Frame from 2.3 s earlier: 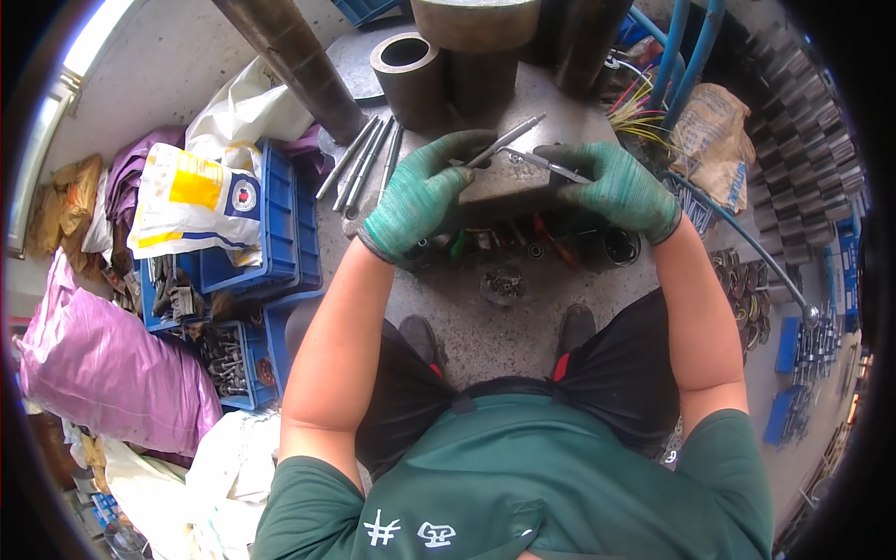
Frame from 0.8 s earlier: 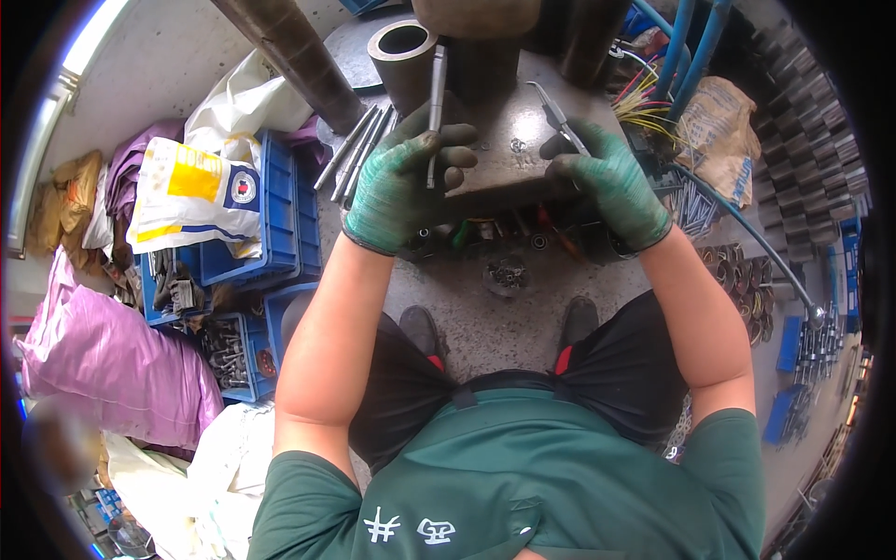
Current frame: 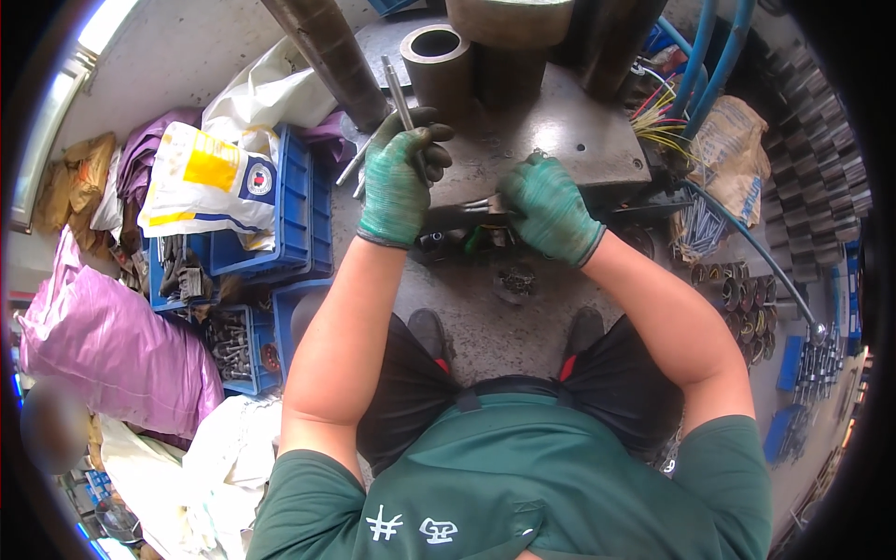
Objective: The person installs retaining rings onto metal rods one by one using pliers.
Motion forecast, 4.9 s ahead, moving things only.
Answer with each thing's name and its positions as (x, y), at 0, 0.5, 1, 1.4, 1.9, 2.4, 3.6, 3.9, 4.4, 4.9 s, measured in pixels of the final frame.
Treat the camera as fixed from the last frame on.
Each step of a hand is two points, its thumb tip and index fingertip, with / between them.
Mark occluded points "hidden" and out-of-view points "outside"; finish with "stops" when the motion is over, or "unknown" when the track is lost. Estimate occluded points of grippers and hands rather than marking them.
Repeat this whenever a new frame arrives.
silver retaining ring pliers: (496, 204) (545, 147) (529, 173) (525, 172) (566, 140) (579, 165) (598, 141) (592, 122) (598, 134) (598, 134)
steel rod: (406, 118) (501, 156) (440, 140) (443, 140) (480, 135) (499, 155) (470, 139) (388, 128) hidden hidden
small bunch of steel rods: (356, 164) (356, 164) (356, 164) (356, 164) (356, 164) (356, 164) (356, 164) (356, 164) (396, 143) (342, 208)
left hand: (422, 133)/(433, 112) (509, 175)/(503, 162) (465, 152)/(472, 155) (466, 152)/(470, 154) (470, 151)/(477, 134) (476, 172)/(488, 152) (475, 161)/(480, 153) (403, 146)/(386, 125) (401, 158)/(383, 142) (372, 207)/(371, 205)
right hand: (503, 213)/(506, 196) (523, 180)/(523, 159) (562, 201)/(531, 146) (557, 194)/(525, 150) (567, 170)/(562, 131) (582, 190)/(565, 152) (598, 163)/(593, 123) (602, 135)/(602, 100) (625, 124)/(618, 92) (652, 121)/(645, 99)

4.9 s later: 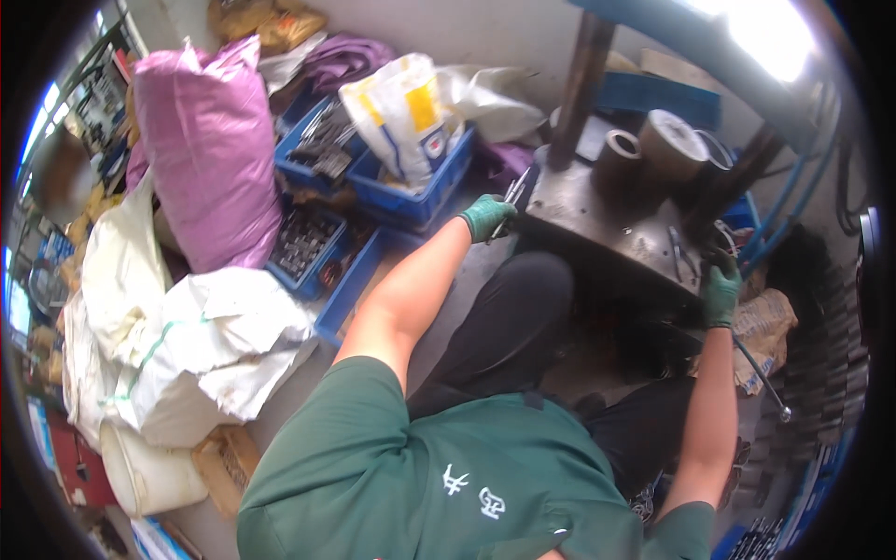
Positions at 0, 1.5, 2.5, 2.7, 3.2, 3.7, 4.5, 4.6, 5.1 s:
left hand: (518, 215)/(516, 215) (482, 168)/(479, 156) (584, 207)/(584, 193) (578, 205)/(578, 193) (577, 204)/(579, 193) (576, 205)/(578, 193) (571, 202)/(571, 190) stops
right hand: (715, 266)/(717, 250) (649, 402)/(649, 402) (695, 386)/(696, 386) (688, 377)/(689, 378) (684, 375)/(687, 379) (683, 373)/(684, 382) stops

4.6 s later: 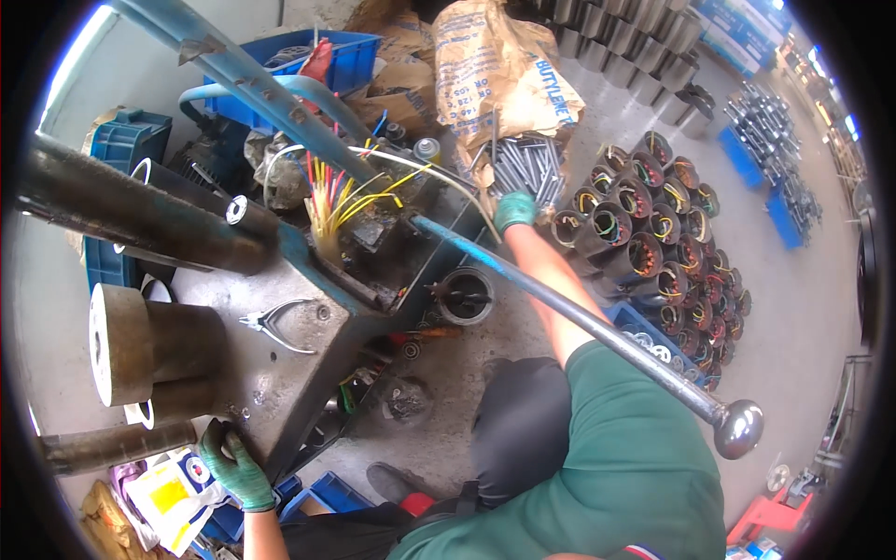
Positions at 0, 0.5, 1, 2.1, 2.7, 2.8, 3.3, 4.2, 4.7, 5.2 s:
silver retaining ring pliers: (273, 323) (273, 323) (273, 323) (273, 323) hidden hidden hidden (275, 308) (275, 283) (245, 324)
large bunch of steel rods: hidden (503, 198) (518, 221) (272, 506) (233, 361) (231, 362) (231, 399) (222, 402) stops
steel rod: hidden hidden hidden hidden hidden hidden hidden (204, 439) (194, 436) (258, 434)
left hand: (226, 437)/(215, 427) (223, 436)/(213, 426) (231, 427)/(216, 415) (299, 401)/(269, 374) (267, 392)/(239, 374) (266, 393)/(238, 375) (276, 405)/(248, 382) (210, 439)/(195, 435) (207, 437)/(196, 431) (267, 440)/(251, 427)
right hand: (496, 204)/(501, 205) (491, 214)/(496, 210) (509, 235)/(511, 237) (380, 449)/(369, 406) (292, 332)/(299, 310) (287, 342)/(300, 305) (284, 334)/(269, 307) (293, 322)/(275, 294) (281, 305)/(278, 267) (245, 298)/(225, 320)

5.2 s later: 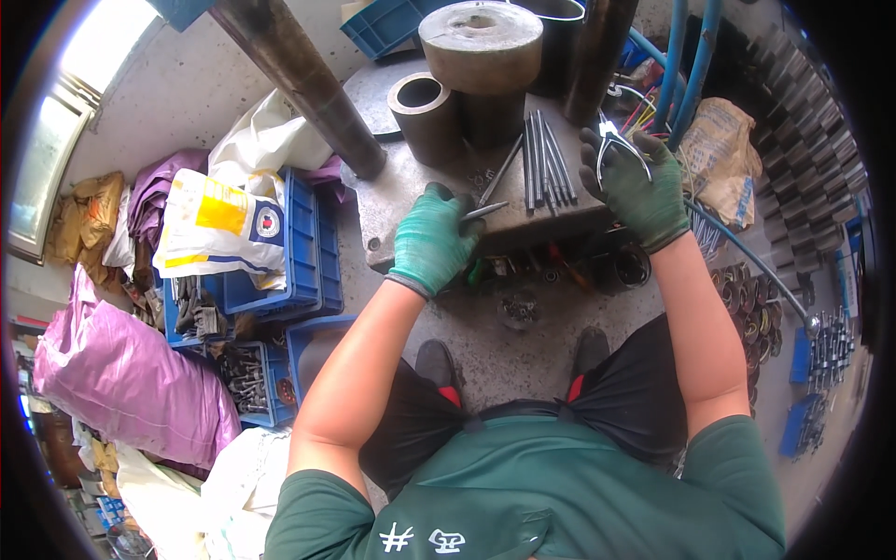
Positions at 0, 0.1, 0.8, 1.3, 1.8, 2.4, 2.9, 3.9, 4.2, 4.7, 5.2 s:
silver retaining ring pliers: (615, 143) (612, 143) (563, 196) (530, 219) (555, 210) (570, 213) (564, 219) (542, 242) (536, 247) (555, 207) (582, 178)
steel rod: (469, 216) (473, 224) (443, 215) (451, 219) (459, 195) (495, 215) (511, 211) (512, 214) (503, 196) (428, 170) (468, 209)
left hand: (473, 226)/(467, 206) (479, 236)/(471, 211) (464, 204)/(472, 203) (468, 209)/(474, 212) (472, 206)/(479, 201) (485, 224)/(489, 200) (486, 245)/(506, 196) (481, 231)/(510, 203) (468, 211)/(504, 194) (435, 186)/(441, 157) (476, 224)/(457, 202)
right hand: (638, 134)/(601, 128) (637, 135)/(598, 129) (582, 230)/(556, 179) (559, 231)/(532, 196) (572, 226)/(547, 189) (585, 233)/(563, 195) (582, 245)/(552, 209) (571, 271)/(545, 238) (552, 281)/(526, 256) (564, 250)/(546, 219) (583, 215)/(564, 194)

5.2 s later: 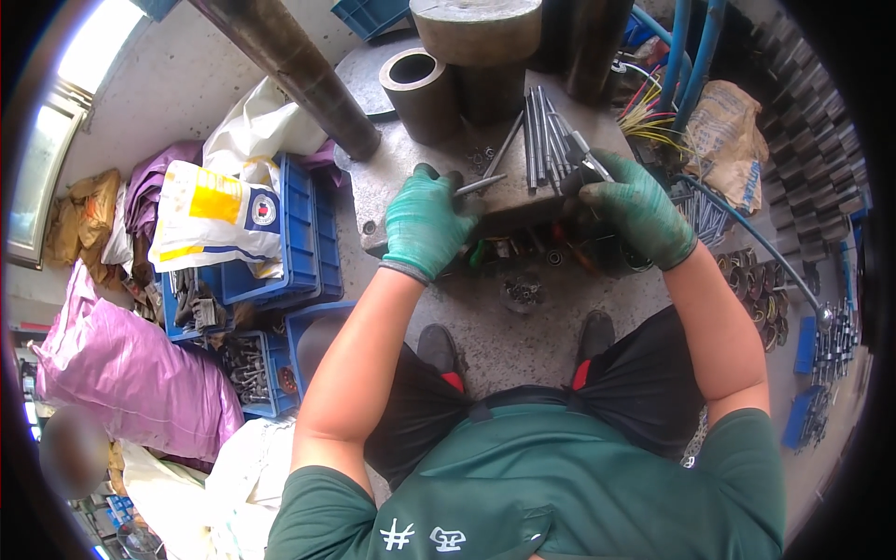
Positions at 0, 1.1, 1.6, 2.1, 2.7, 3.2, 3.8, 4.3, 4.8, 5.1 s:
silver retaining ring pliers: (587, 154) (526, 202) (526, 200) (565, 175) (559, 216) (556, 222) (575, 182) (598, 147) (614, 141) (620, 140)
steel rod: (466, 189) (444, 190) (443, 190) (485, 179) (501, 211) (500, 216) (461, 172) (381, 138) (374, 167) (374, 167)
steel rod: (503, 148) (503, 148) (503, 148) (503, 148) (503, 148) (503, 148) (503, 148) (503, 148) (499, 141) (383, 116)
left hand: (475, 205)/(455, 182) (464, 189)/(463, 194) (467, 189)/(469, 193) (472, 194)/(476, 173) (489, 205)/(502, 193) (488, 210)/(503, 199) (452, 189)/(463, 176) (393, 170)/(393, 149) (480, 180)/(477, 152) (399, 131)/(387, 107)
right hand: (588, 193)/(567, 172) (556, 221)/(528, 179) (555, 214)/(528, 178) (584, 196)/(564, 156) (584, 236)/(546, 200) (584, 242)/(546, 205) (587, 230)/(555, 210) (599, 170)/(580, 156) (609, 159)/(594, 144) (614, 157)/(599, 140)

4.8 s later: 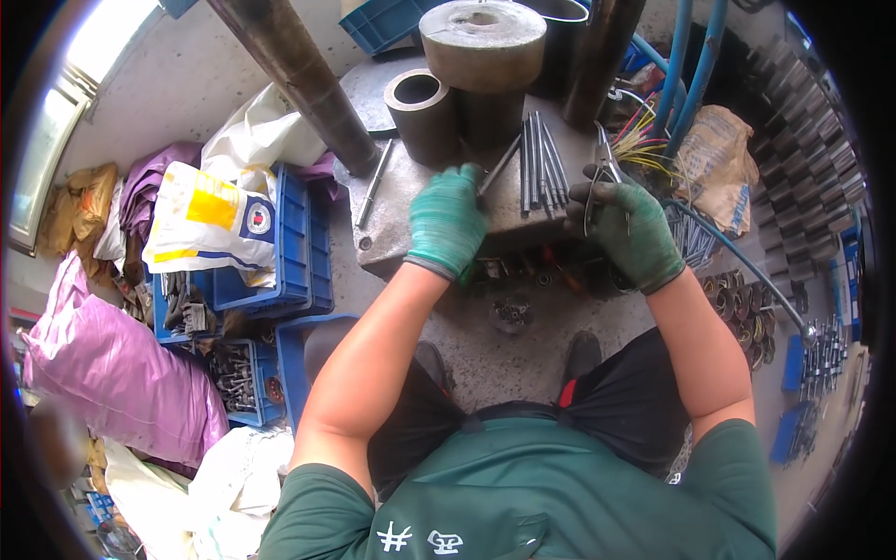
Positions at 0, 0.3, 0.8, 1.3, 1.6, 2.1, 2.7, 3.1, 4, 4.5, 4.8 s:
silver retaining ring pliers: (608, 168) (613, 167) (590, 173) (592, 175) (579, 174) (533, 206) (527, 211) (561, 182) (554, 216) (555, 220) (541, 234)
steel rod: (498, 165) (397, 138) (460, 164) (481, 178) (458, 153) (455, 203) (451, 206) (472, 190) (494, 208) (499, 209) (507, 213)
left hand: (476, 202)/(474, 174) (403, 150)/(394, 127) (458, 184)/(461, 164) (471, 188)/(471, 170) (466, 170)/(463, 161) (472, 185)/(475, 192) (477, 189)/(475, 194) (468, 198)/(480, 192) (486, 220)/(502, 189) (486, 209)/(504, 191) (488, 213)/(507, 195)
right hand: (602, 185)/(588, 170) (607, 183)/(593, 167) (589, 188)/(577, 178) (589, 193)/(577, 184) (576, 219)/(564, 173) (570, 230)/(540, 184) (559, 227)/(529, 189) (569, 212)/(558, 169) (571, 246)/(544, 210) (572, 250)/(544, 209) (560, 261)/(535, 227)

